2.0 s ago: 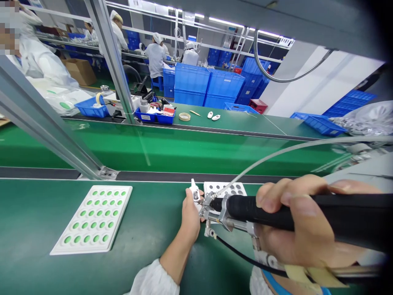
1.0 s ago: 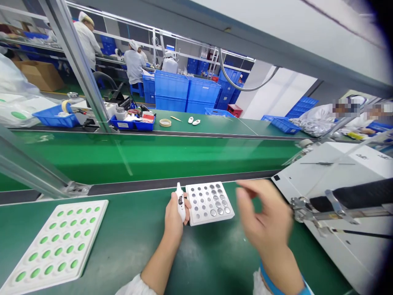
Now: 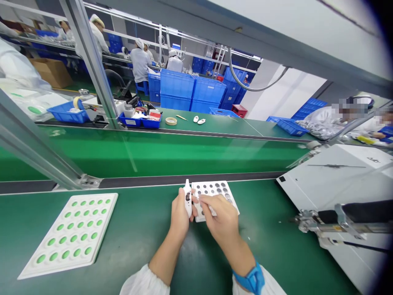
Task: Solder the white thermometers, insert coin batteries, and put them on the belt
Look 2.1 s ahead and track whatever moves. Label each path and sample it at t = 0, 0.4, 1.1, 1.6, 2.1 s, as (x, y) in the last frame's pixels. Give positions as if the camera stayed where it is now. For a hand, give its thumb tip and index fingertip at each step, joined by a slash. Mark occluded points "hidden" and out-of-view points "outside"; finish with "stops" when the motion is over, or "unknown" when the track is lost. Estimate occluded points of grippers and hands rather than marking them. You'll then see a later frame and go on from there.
white thermometer: (188, 198) (189, 200) (191, 200) (196, 205) (188, 197)
silver coin battery: (199, 199) (192, 199) (192, 200) (197, 204) (189, 196)
left hand: (183, 188)/(196, 192) (184, 189)/(197, 191) (188, 190)/(198, 201) (193, 193)/(200, 188) (184, 189)/(186, 181)
right hand: (207, 204)/(201, 201) (200, 203)/(194, 204) (200, 204)/(193, 204) (194, 207)/(197, 197) (196, 207)/(200, 190)

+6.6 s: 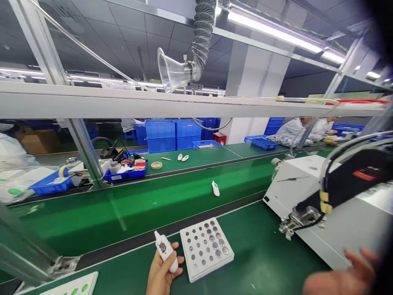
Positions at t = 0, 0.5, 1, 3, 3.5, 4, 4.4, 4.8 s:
black soldering iron with wire feeder: (344, 182) (309, 205) (231, 234) (206, 239) (234, 225) (279, 228) stops
white thermometer: (165, 251) (166, 251) (166, 253) hidden (168, 252) (171, 251) (176, 252) (177, 252)
left hand: (175, 249)/(171, 244) (170, 241)/(173, 246) (154, 245)/(175, 253) unknown

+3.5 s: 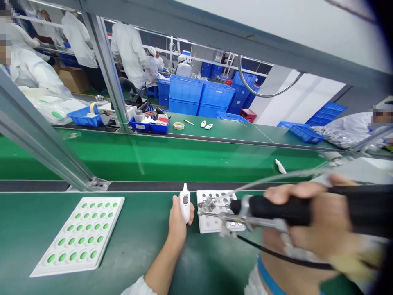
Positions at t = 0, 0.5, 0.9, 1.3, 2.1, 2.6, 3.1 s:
black soldering iron with wire feeder: (301, 210) outside stops
white thermometer: (185, 203) (188, 203) (194, 206) (196, 206) (196, 206) (198, 205) hidden
silver coin battery: hidden hidden hidden (227, 201) (225, 196) (202, 206) (200, 206)
left hand: (177, 194)/(192, 207) (181, 194)/(196, 209) (190, 197)/(203, 213) (191, 198)/(201, 213) (191, 198)/(202, 214) (200, 206)/(204, 200) unknown

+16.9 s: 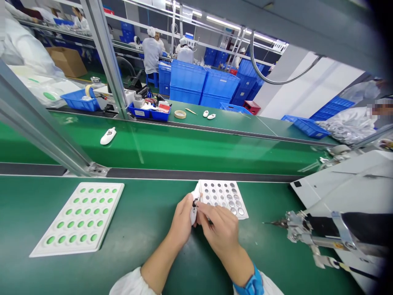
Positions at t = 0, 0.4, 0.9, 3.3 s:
black soldering iron with wire feeder: (353, 225) (353, 225) (353, 225) (285, 210)
white thermometer: (195, 204) (197, 205) (202, 212) (201, 152)
white thermometer: (108, 136) (108, 136) (108, 136) (194, 205)
silver coin battery: (196, 203) (197, 205) (202, 211) hidden
left hand: (193, 192)/(204, 197) (194, 194)/(206, 200) (198, 201)/(206, 190) (188, 191)/(199, 194)
right hand: (204, 210)/(197, 207) (201, 210)/(199, 207) (201, 214)/(205, 207) (303, 203)/(324, 186)

